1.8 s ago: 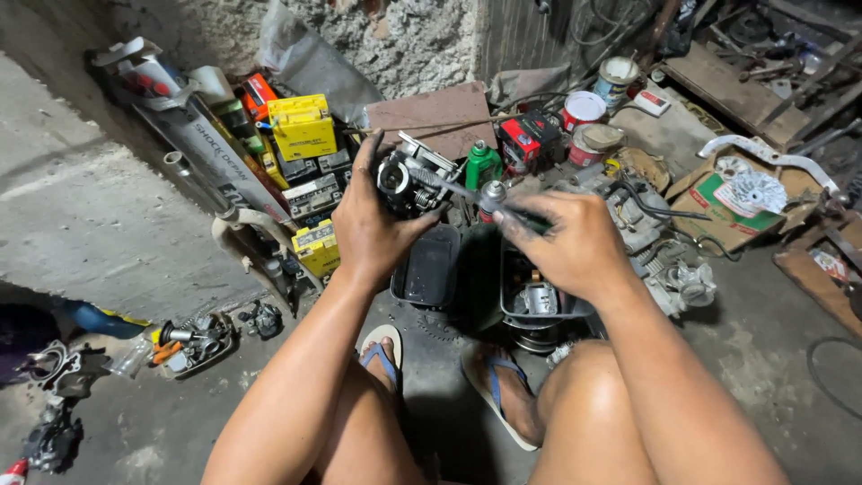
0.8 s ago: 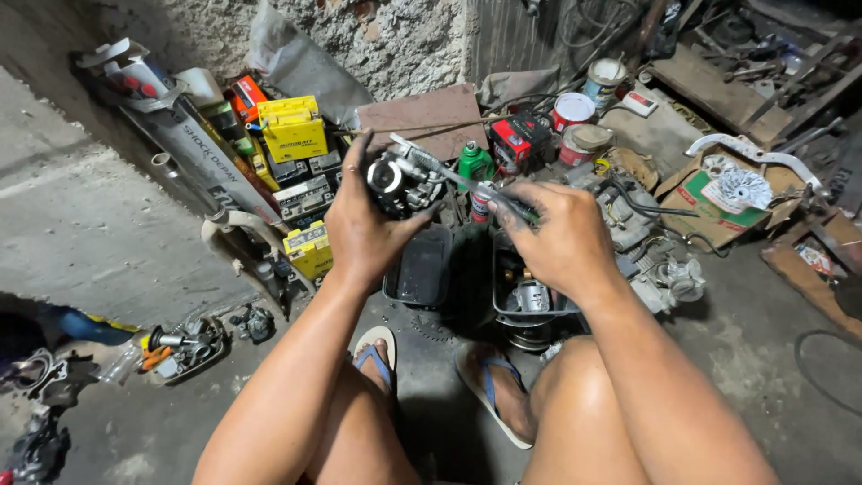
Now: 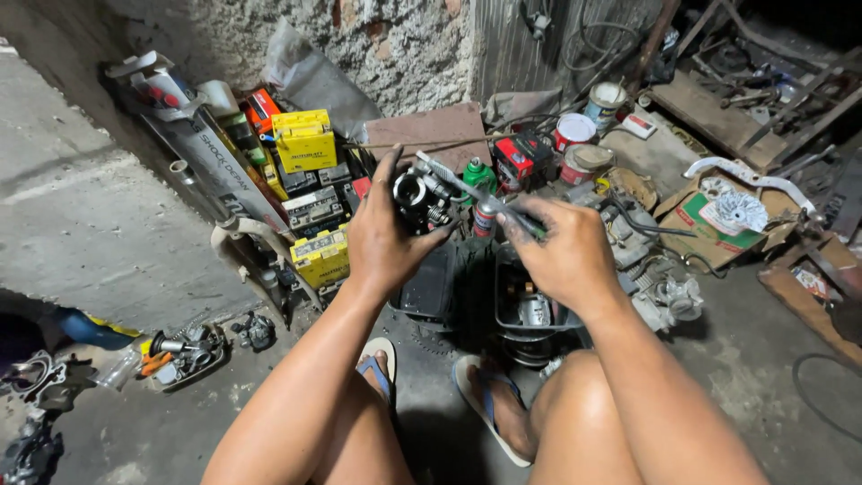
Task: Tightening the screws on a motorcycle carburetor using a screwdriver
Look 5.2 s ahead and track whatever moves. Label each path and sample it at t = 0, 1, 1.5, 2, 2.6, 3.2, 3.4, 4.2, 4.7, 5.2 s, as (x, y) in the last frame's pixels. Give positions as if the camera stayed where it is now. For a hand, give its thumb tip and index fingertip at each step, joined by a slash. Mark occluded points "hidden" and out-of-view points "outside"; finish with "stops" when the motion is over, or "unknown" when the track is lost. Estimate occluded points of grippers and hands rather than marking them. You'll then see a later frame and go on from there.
silver metal carburetor: (422, 197) (441, 202) (428, 193) (425, 189) (427, 193) (424, 189) (424, 190) (391, 190) (380, 186) (373, 175)
grimy toothbrush: (480, 197) (482, 190) (483, 195) (490, 191) (478, 191) (486, 191) (487, 188) (528, 156) (460, 262) (451, 274)
left hand: (452, 229)/(395, 148) (459, 237)/(414, 153) (445, 232)/(388, 147) (438, 225)/(382, 143) (431, 221)/(410, 158) (427, 221)/(396, 149) (431, 221)/(400, 150) (385, 175)/(355, 175) (327, 150)/(380, 159) (385, 180)/(376, 187)
right hand: (505, 220)/(507, 212) (507, 213)/(509, 202) (510, 218)/(515, 210) (512, 210)/(518, 205) (513, 223)/(509, 213) (509, 214)/(507, 203) (508, 214)/(506, 201) (539, 191)/(538, 177) (474, 270)/(482, 264) (464, 280)/(476, 280)

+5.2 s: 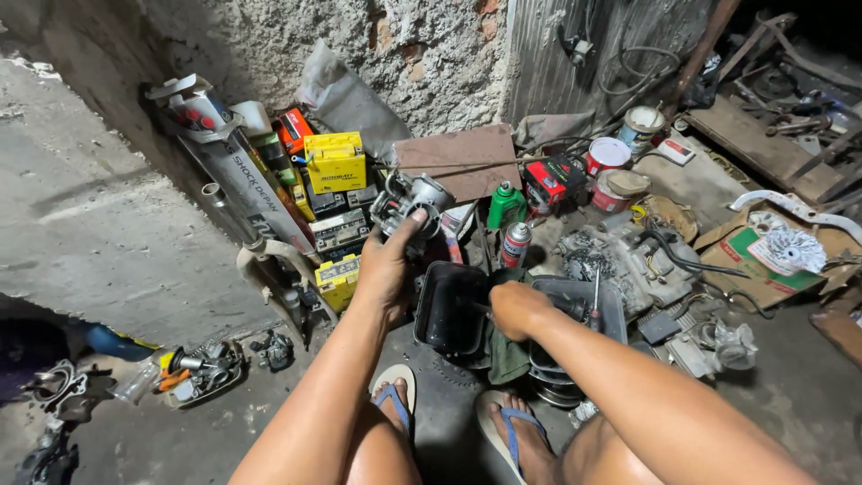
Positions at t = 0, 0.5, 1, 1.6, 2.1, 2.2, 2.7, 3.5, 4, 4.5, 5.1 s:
silver metal carburetor: (409, 210) (416, 226) (422, 229) (415, 220) (418, 221) (409, 216) (417, 222) (431, 228) (434, 232) (435, 229) (439, 224)
grimy toothbrush: (480, 309) (514, 239) (491, 238) (483, 229) (480, 231) (476, 231) (487, 228) (490, 235) (497, 242) (491, 232) (482, 228)
left hand: (424, 218)/(411, 222) (403, 212)/(426, 224) (411, 206)/(432, 227) (411, 221)/(403, 238) (406, 224)/(402, 235) (399, 210)/(411, 224) (404, 210)/(415, 223) (400, 208)/(431, 219) (400, 215)/(430, 227) (398, 213)/(431, 223) (392, 200)/(432, 211)
right hand: (494, 317)/(506, 316) (522, 274)/(524, 249) (509, 260)/(516, 256) (510, 252)/(513, 244) (505, 251)/(503, 247) (505, 252)/(505, 247) (514, 249)/(510, 243) (509, 253)/(506, 245) (507, 252)/(504, 245) (507, 246)/(502, 239) (504, 243)/(501, 238)

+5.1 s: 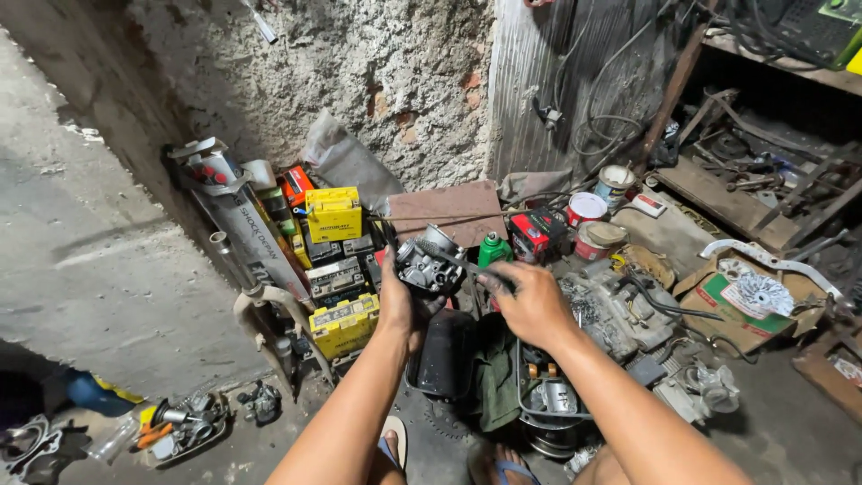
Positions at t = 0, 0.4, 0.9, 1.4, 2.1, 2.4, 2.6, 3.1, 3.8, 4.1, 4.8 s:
silver metal carburetor: (430, 264) (437, 251) (434, 243) (433, 242) (427, 240) (419, 244) (448, 249) (471, 263) (450, 318) (456, 323) (446, 322)
grimy toothbrush: (469, 267) (474, 252) (476, 244) (475, 240) (466, 246) (465, 250) (482, 248) (511, 264) (483, 319) stops
left hand: (386, 242)/(423, 252) (404, 227)/(428, 235) (401, 220)/(425, 226) (393, 226)/(417, 227) (391, 229)/(411, 238) (388, 217)/(410, 225) (429, 233)/(423, 250) (467, 247)/(441, 271) (419, 298)/(419, 318) (427, 306)/(425, 319) (415, 298)/(422, 314)
right hand: (489, 280)/(486, 276) (486, 262)/(484, 258) (497, 259)/(496, 254) (497, 258)/(496, 253) (487, 260)/(487, 257) (485, 267)/(486, 261) (501, 262)/(498, 259) (534, 289)/(531, 277) (510, 337)/(502, 326) (514, 338)/(511, 332) (504, 334)/(505, 330)

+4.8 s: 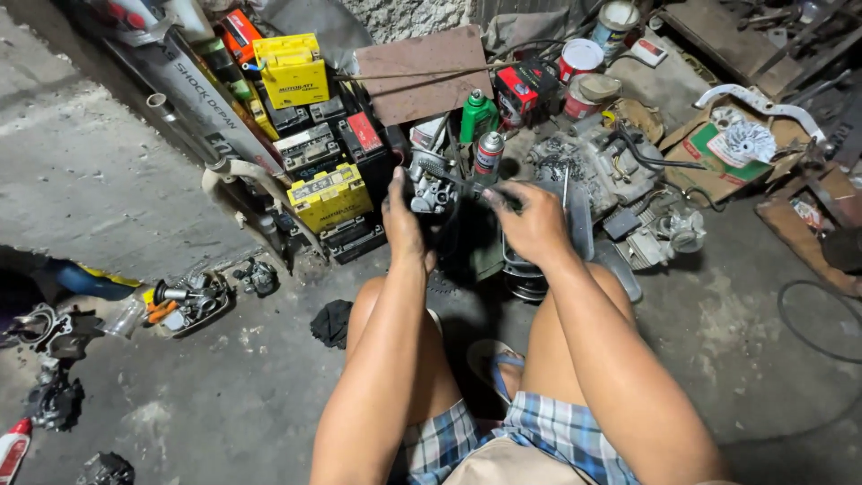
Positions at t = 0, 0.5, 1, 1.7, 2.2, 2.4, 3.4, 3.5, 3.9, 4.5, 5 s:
silver metal carburetor: (431, 186) (429, 183) (434, 176) (423, 177) (421, 183) (414, 176) (435, 166) (437, 167) (418, 168) (424, 172) (427, 158)
left hand: (396, 162)/(405, 180) (399, 170)/(394, 185) (410, 164)/(402, 182) (391, 163)/(390, 187) (386, 157)/(413, 174) (381, 159)/(408, 174) (421, 154)/(401, 176) (426, 157)/(410, 173) (399, 170)/(382, 183) (402, 153)/(394, 161) (418, 160)/(387, 154)
right hand: (491, 194)/(491, 191) (488, 191)/(491, 189) (489, 183)/(489, 179) (479, 184)/(482, 179) (466, 191)/(472, 189) (472, 188)/(480, 186) (497, 179)/(498, 180) (495, 179)/(498, 181) (489, 181)/(493, 179) (485, 178)/(489, 173) (495, 179)/(495, 179)

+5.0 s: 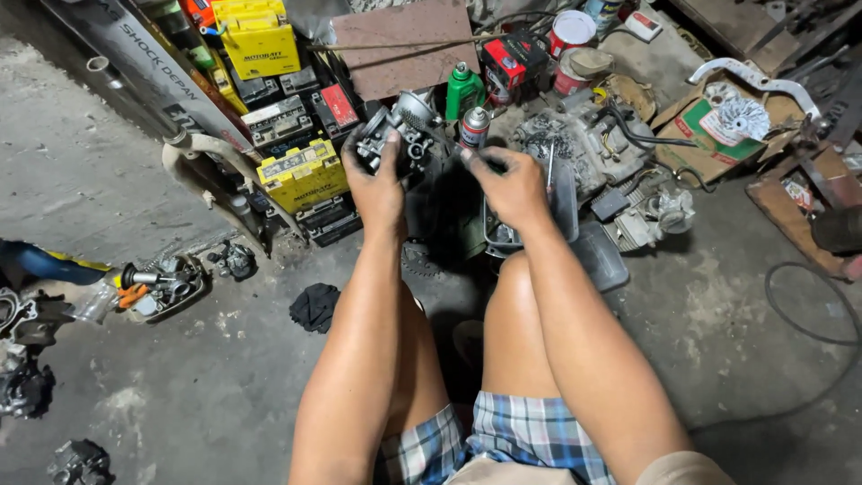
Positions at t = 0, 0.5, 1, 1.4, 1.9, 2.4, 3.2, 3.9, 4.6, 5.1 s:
silver metal carburetor: (401, 132) (393, 128) (383, 139) (376, 133) (378, 131) (388, 137) (390, 133) (385, 132) (376, 129) (375, 122)
grimy toothbrush: (457, 147) (458, 149) (460, 161) (448, 160) (453, 158) (445, 160) (441, 146) (429, 156) stops
left hand: (391, 133)/(359, 128) (375, 129)/(341, 121) (363, 132)/(338, 117) (375, 138)/(335, 117) (372, 138)/(334, 124) (372, 135)/(343, 121) (353, 131)/(347, 124) (364, 139)/(342, 136) (380, 132)/(350, 141) (361, 121)/(353, 137)
right hand: (474, 155)/(475, 155) (475, 160)/(476, 167) (475, 167)/(478, 164) (473, 167)/(481, 168) (475, 167)/(482, 168) (467, 170)/(474, 167) (444, 165)/(455, 169) (450, 169)/(458, 177) (459, 174)/(468, 175) (456, 172)/(460, 174)

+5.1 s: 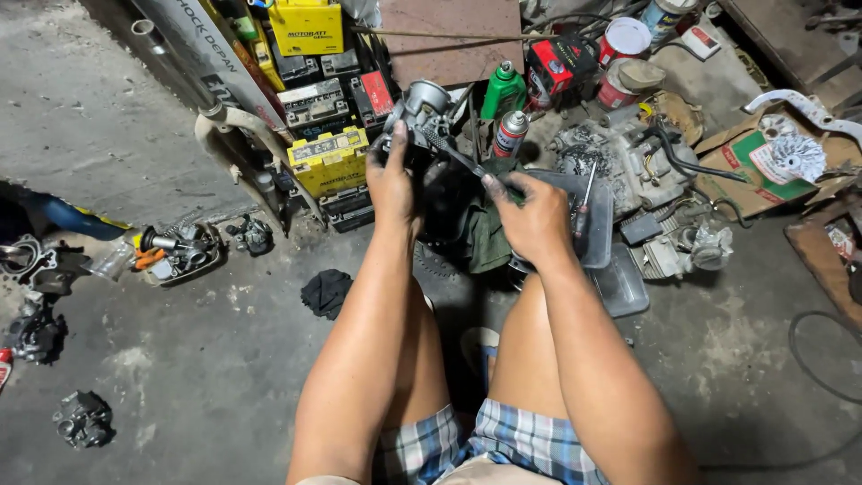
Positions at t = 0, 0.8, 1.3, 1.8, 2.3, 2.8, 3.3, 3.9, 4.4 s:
silver metal carburetor: (419, 119) (418, 115) (418, 115) (404, 121) (398, 124) (398, 121) (400, 119) stops
left hand: (406, 117)/(393, 130) (394, 117)/(387, 126) (405, 118)/(389, 123) (404, 131)/(379, 143) (393, 131)/(371, 146) (387, 131)/(370, 148) (373, 122)/(370, 136) (370, 119)/(372, 129) (374, 120)/(374, 126)
right hand: (495, 180)/(498, 183) (483, 180)/(486, 189) (488, 176)/(492, 181) (474, 189)/(478, 199) (474, 188)/(482, 202) (490, 175)/(494, 198) (488, 173)/(494, 200) (476, 187)/(481, 198) (474, 188)/(478, 204)

